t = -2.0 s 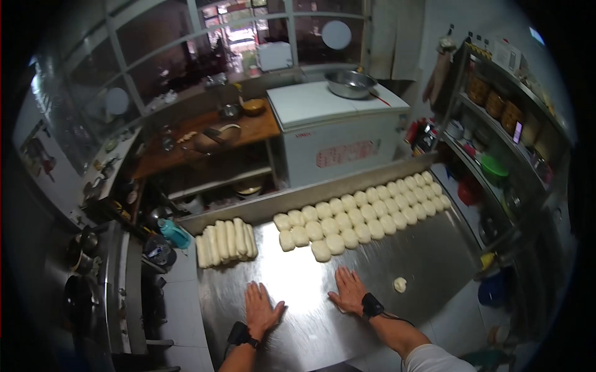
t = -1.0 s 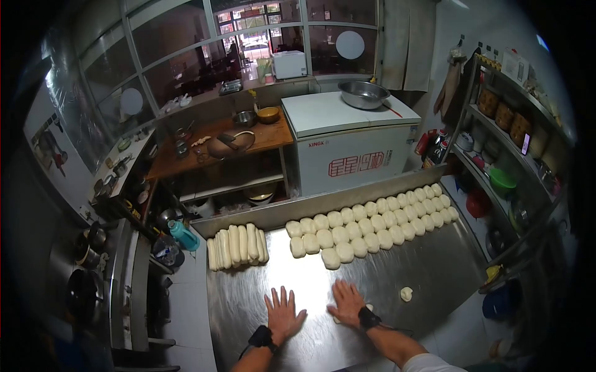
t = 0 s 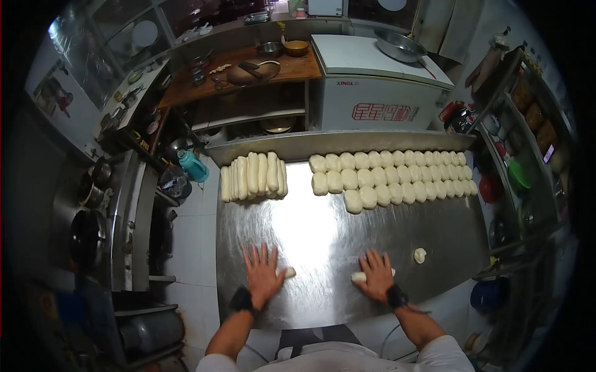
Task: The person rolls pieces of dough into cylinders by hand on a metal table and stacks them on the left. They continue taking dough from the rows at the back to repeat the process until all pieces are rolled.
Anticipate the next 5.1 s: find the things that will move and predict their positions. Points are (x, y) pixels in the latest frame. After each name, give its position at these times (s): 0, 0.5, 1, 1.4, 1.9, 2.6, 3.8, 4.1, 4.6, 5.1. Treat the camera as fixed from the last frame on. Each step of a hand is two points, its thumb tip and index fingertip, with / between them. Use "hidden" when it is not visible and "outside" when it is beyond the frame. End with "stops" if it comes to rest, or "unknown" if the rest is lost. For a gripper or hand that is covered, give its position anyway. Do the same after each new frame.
pale dough piece: (372, 275) (324, 236) (274, 170) (274, 170) (274, 170) hidden hidden hidden hidden hidden
pale dough piece: (276, 274) (271, 269) (267, 251) (294, 177) (287, 173) stops
pale dough piece: (319, 183) (319, 183) (319, 182) (319, 181) (319, 179) (365, 312) (381, 302) (372, 272) (374, 287) (378, 292)
pale dough piece: (334, 182) (334, 182) (334, 182) (334, 182) (334, 183) (334, 183) (287, 308) (289, 276) (283, 286) (277, 294)
left hand: (286, 270)/(273, 248) (280, 263)/(268, 244) (272, 256)/(267, 250) (291, 240)/(281, 217) (294, 268)/(291, 250) (328, 180)/(324, 183) (309, 319)/(297, 297) (321, 269)/(308, 245) (308, 288)/(297, 264) (293, 303)/(282, 281)
right hand: (358, 279)/(366, 256) (327, 230)/(332, 229) (290, 176)/(300, 165) (287, 177)/(295, 169) (314, 183)/(325, 178) (359, 315)/(367, 301) (368, 319)/(372, 298) (351, 267)/(360, 244) (352, 288)/(358, 265) (362, 303)/(368, 282)

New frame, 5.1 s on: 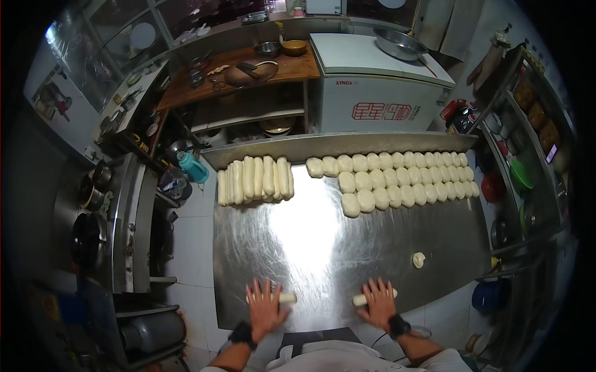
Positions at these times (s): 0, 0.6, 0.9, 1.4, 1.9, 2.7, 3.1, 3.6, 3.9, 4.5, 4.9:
pale dough piece: (375, 297) (309, 197) (286, 178) (270, 164) hidden hidden hidden hidden hidden hidden hidden
pale dough piece: (273, 299) (270, 294) (266, 272) (262, 172) (277, 174) hidden hidden hidden hidden hidden hidden
pale dough piece: (350, 206) (350, 206) (350, 206) (350, 206) (350, 206) (348, 238) (317, 258) (280, 277) (292, 298) (283, 269) (278, 295)
pale dough piece: (366, 201) (366, 201) (366, 201) (366, 201) (365, 200) (378, 240) (375, 253) (372, 269) (378, 293) (375, 265) (379, 288)
left hand: (289, 307)/(278, 285) (285, 300)/(276, 281) (270, 276)/(264, 271) (276, 252)/(264, 228) (289, 251)/(283, 235) (348, 244)/(343, 233) (318, 272)/(296, 252) (312, 265)/(289, 243) (320, 307)/(308, 283) (297, 262)/(282, 242) (298, 302)/(285, 280)
right hand: (359, 308)/(365, 287) (302, 187)/(308, 192) (274, 175)/(285, 174) (254, 173)/(262, 170) (362, 197)/(372, 192) (374, 246)/(383, 229) (362, 268)/(371, 244) (359, 255)/(367, 233) (360, 315)/(363, 291) (353, 264)/(358, 243) (368, 306)/(367, 284)

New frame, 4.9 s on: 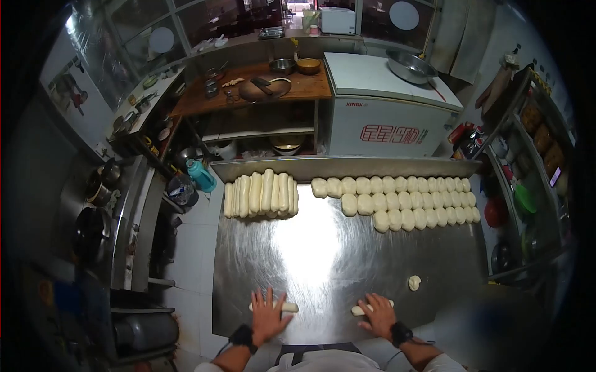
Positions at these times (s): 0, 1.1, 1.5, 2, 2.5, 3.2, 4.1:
pale dough piece: (274, 307) (260, 221) (276, 188) hidden hidden hidden hidden
pale dough piece: (372, 308) (267, 185) hidden hidden hidden hidden hidden
pale dough piece: (319, 187) (319, 187) (319, 187) (319, 187) (332, 185) (297, 300) (275, 310)
pale dough piece: (334, 187) (334, 187) (334, 187) (330, 186) (346, 186) (316, 298) (371, 305)
left hand: (292, 316)/(282, 293) (273, 242)/(261, 221) (276, 274)/(266, 255) (277, 290)/(273, 276) (283, 286)/(281, 274) (298, 284)/(303, 284) (299, 321)/(285, 297)
right hand: (360, 324)/(361, 303) (260, 224)/(267, 215) (277, 193)/(287, 190) (310, 190)/(318, 182) (329, 194)/(338, 182) (304, 303)/(306, 293) (355, 311)/(363, 290)

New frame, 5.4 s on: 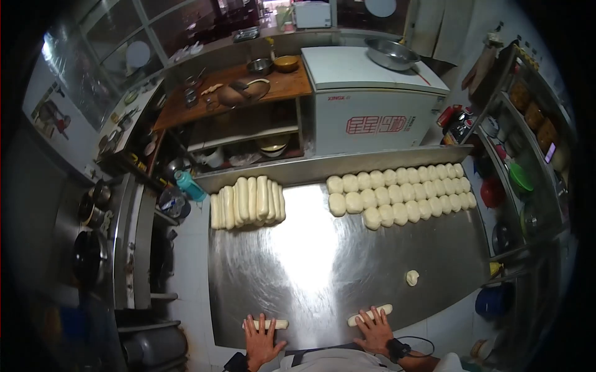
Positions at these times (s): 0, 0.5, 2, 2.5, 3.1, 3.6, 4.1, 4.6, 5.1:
pale dough piece: (370, 315) (362, 290) hidden hidden hidden hidden hidden hidden hidden
pale dough piece: (337, 205) (337, 205) (337, 205) (335, 205) (293, 284) (279, 320) (274, 322) (279, 310) (271, 303)
pale dough piece: (354, 202) (354, 202) (351, 200) (346, 202) (308, 293) (370, 305) (373, 305) (361, 300) (364, 292)
left hand: (286, 341)/(273, 320) (279, 327)/(265, 308) (297, 289)/(293, 273) (304, 295)/(303, 284) (297, 282)/(298, 279) (295, 325)/(278, 306) (297, 325)/(277, 304) (309, 304)/(295, 284) (286, 292)/(274, 272)
right hand: (353, 340)/(356, 319) (359, 298)/(359, 284) (349, 198)/(359, 195) (337, 205)/(347, 200) (297, 302)/(303, 285) (355, 308)/(362, 287) (356, 313)/(362, 289) (336, 303)/(341, 280) (342, 291)/(347, 269)

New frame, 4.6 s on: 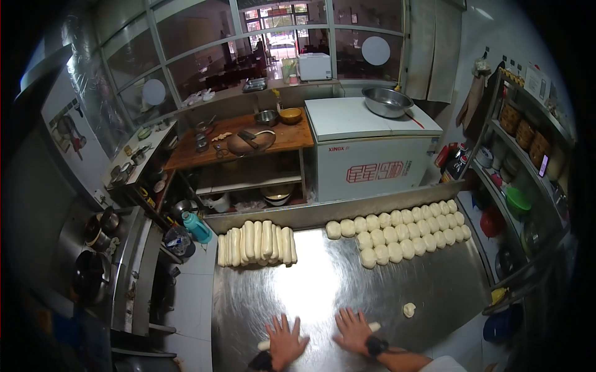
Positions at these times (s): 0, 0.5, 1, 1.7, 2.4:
pale dough piece: (278, 342) (271, 335) (270, 337) (261, 309) hidden
pale dough piece: (359, 332) (361, 324) (364, 335) (277, 238) hidden
left hand: (308, 337)/(295, 318) (287, 325)/(275, 307) (277, 327)/(264, 311) (266, 314)/(262, 309) (298, 316)/(290, 298)
right hand: (334, 336)/(339, 315) (340, 324)/(345, 304) (360, 341)/(358, 332) (276, 256)/(281, 251) (322, 253)/(327, 247)

